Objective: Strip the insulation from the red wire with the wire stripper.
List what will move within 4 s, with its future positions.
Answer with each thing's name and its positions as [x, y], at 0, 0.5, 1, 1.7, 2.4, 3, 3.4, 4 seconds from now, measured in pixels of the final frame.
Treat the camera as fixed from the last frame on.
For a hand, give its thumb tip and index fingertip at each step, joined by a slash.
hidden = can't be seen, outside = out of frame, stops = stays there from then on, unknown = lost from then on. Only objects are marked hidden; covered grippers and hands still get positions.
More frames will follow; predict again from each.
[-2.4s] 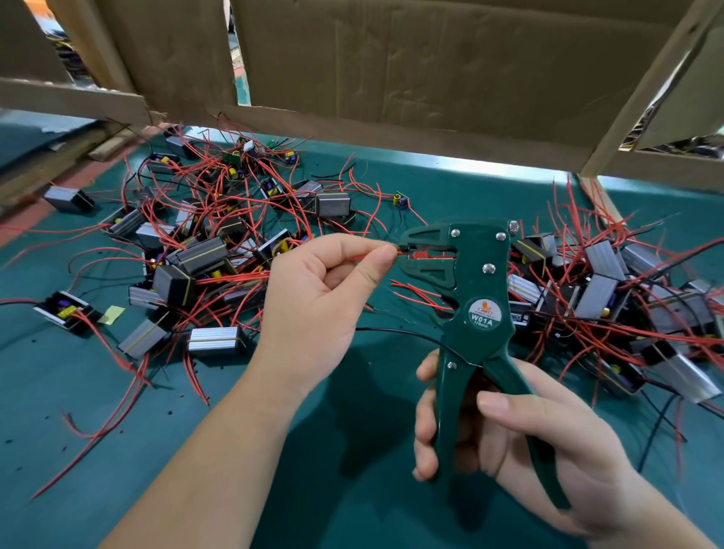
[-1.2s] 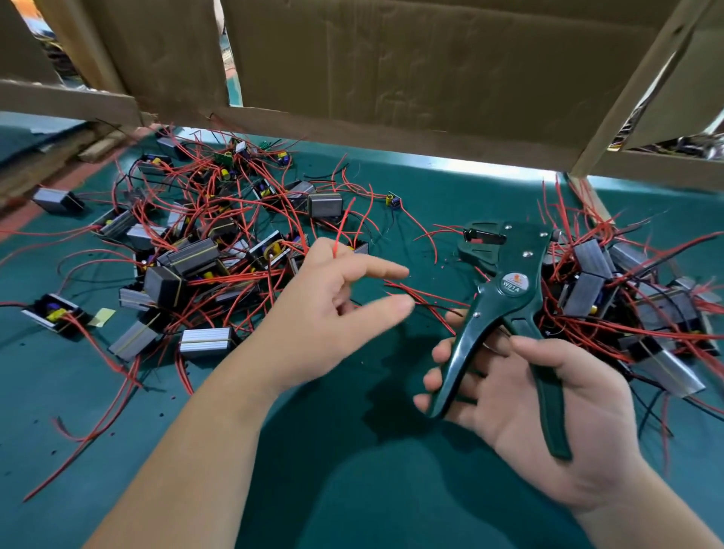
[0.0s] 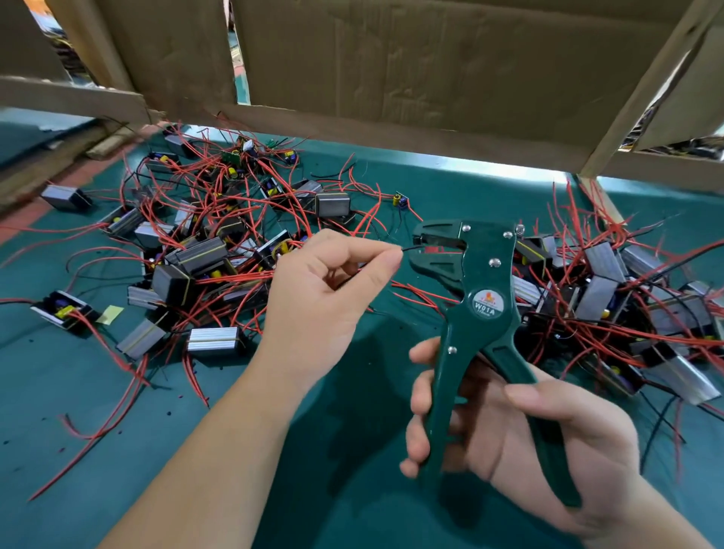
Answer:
green wire stripper: hidden hidden [490, 329] [514, 311] [503, 302] [551, 279] [621, 268] [579, 272]
small metal module with red and black wires: hidden hidden hidden [363, 324] [417, 310] [489, 262] [538, 251] [538, 251]
small metal module with red and black wires: hidden hidden hidden hidden [315, 274] [316, 270] [317, 268] [346, 258]
left hand: [398, 254]/[405, 252] [394, 254]/[405, 257] [400, 257]/[407, 253] [378, 234]/[398, 227] [416, 328]/[414, 299] [396, 288]/[391, 246] [338, 278]/[311, 257] [367, 245]/[353, 223]

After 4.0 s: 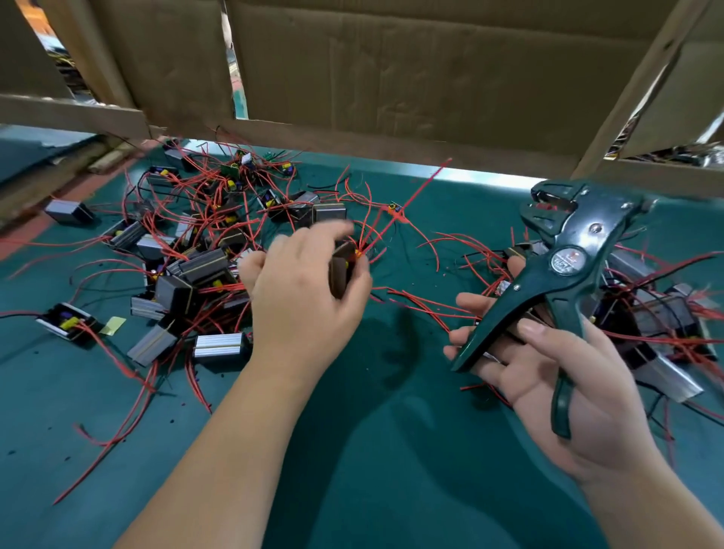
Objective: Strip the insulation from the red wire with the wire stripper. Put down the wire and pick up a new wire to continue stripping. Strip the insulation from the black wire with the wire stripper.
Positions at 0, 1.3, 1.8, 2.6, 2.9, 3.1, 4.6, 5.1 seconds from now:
green wire stripper: [561, 276] [508, 292] [498, 297] [490, 303] [474, 322] stops
small metal module with red and black wires: [343, 267] [375, 314] [363, 306] [353, 304] [342, 289] [333, 285] [325, 281] [345, 289]
left hand: [362, 254]/[348, 233] [424, 313]/[435, 275] [413, 297]/[415, 306] [379, 257]/[391, 263] [384, 260]/[397, 265] [387, 260]/[395, 272] [376, 269]/[374, 265] [389, 272]/[397, 270]
right hand: [517, 332]/[494, 287] [482, 365]/[437, 302] [469, 372]/[432, 302] [510, 380]/[430, 320] [487, 364]/[386, 337] [455, 380]/[414, 359] [505, 370]/[421, 343] [461, 363]/[413, 345]

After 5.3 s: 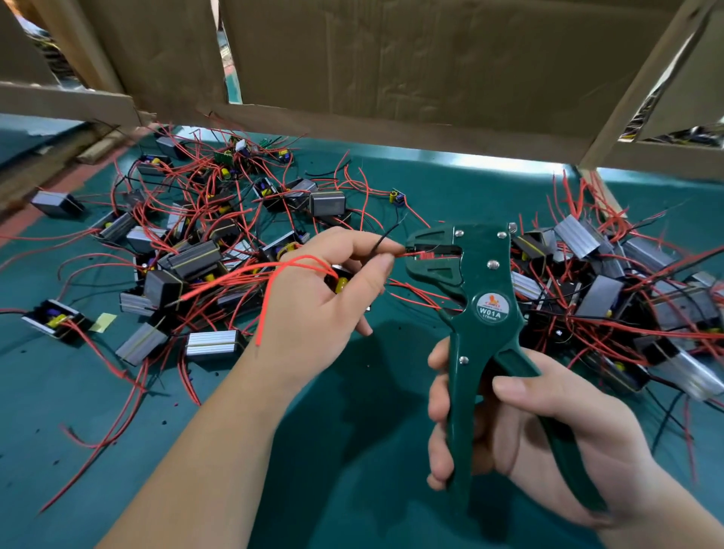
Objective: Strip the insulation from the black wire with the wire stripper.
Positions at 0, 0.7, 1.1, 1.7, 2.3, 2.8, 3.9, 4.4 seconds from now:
green wire stripper: [488, 323] [498, 313] [506, 306] [499, 293] [550, 279] [529, 293] [540, 288] [557, 287]
small metal module with red and black wires: [340, 282] [339, 281] [380, 290] [436, 300] hidden hidden hidden hidden
small metal module with red and black wires: [290, 249] [290, 249] [290, 249] [290, 249] [290, 249] [295, 247] hidden [393, 264]
left hand: [385, 259]/[404, 251] [393, 261]/[398, 262] [387, 237]/[384, 213] [427, 292]/[443, 283] [322, 291]/[329, 258] [309, 296]/[324, 250] [320, 276]/[319, 263] [340, 228]/[349, 241]

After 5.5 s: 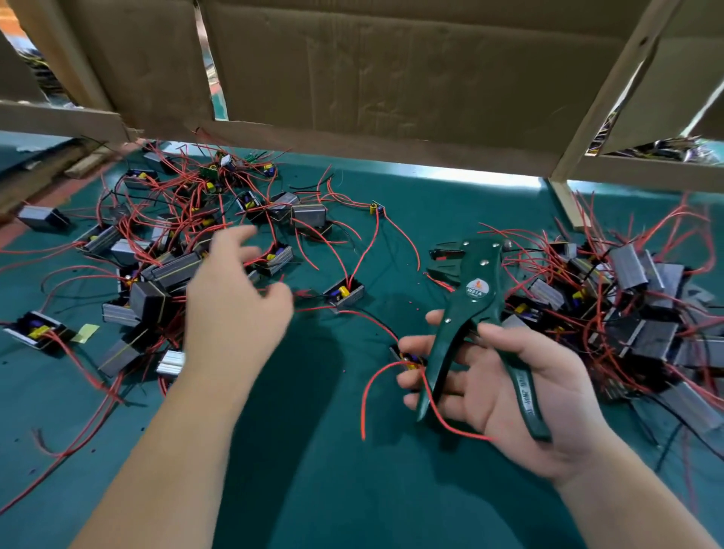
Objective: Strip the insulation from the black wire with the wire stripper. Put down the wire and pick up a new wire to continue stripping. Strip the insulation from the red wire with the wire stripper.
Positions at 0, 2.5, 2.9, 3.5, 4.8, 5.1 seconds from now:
green wire stripper: [474, 302] hidden [452, 330] [447, 327] hidden hidden

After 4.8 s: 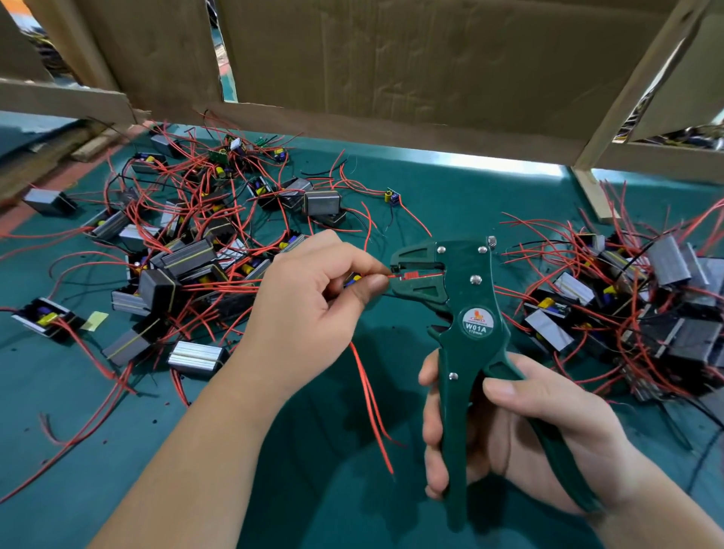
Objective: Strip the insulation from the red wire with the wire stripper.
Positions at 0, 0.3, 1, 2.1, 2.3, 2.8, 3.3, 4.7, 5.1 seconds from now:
green wire stripper: hidden hidden hidden [501, 310] [531, 287] [553, 286] [553, 285] [477, 320] [481, 328]
small metal module with red and black wires: hidden hidden hidden [421, 314] [493, 271] [518, 273] stops
small metal module with red and black wires: [371, 285] [371, 285] [371, 285] [371, 285] [371, 285] [372, 279] [393, 310] [361, 290] [352, 290]

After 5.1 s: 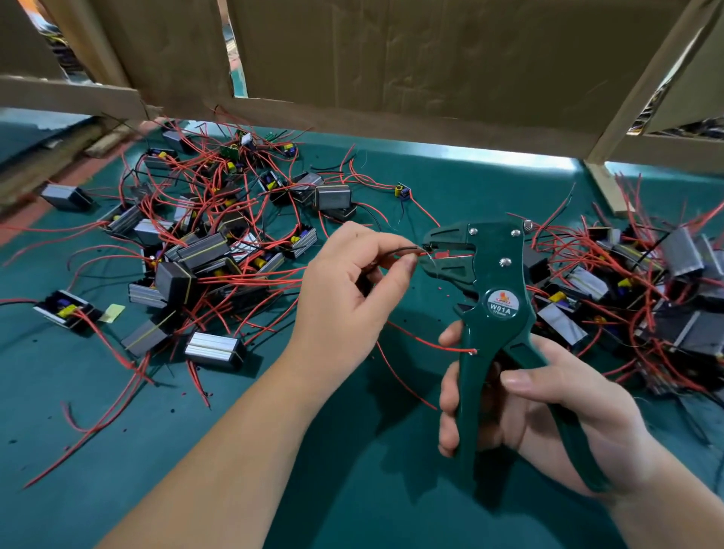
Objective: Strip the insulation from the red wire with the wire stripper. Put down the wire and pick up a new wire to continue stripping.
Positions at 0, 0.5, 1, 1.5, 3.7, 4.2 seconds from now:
green wire stripper: [498, 318] [504, 318] [522, 294] [548, 285] hidden [535, 285]
small metal module with red and black wires: [366, 282] [366, 287] [382, 323] [380, 309] hidden [368, 344]
left hand: [405, 254]/[415, 248] [406, 255]/[413, 249] [389, 255]/[407, 253] [380, 254]/[387, 256] unknown
right hand: [498, 384]/[433, 343] [508, 369]/[453, 352] [520, 316]/[451, 300] [550, 305]/[470, 278] unknown

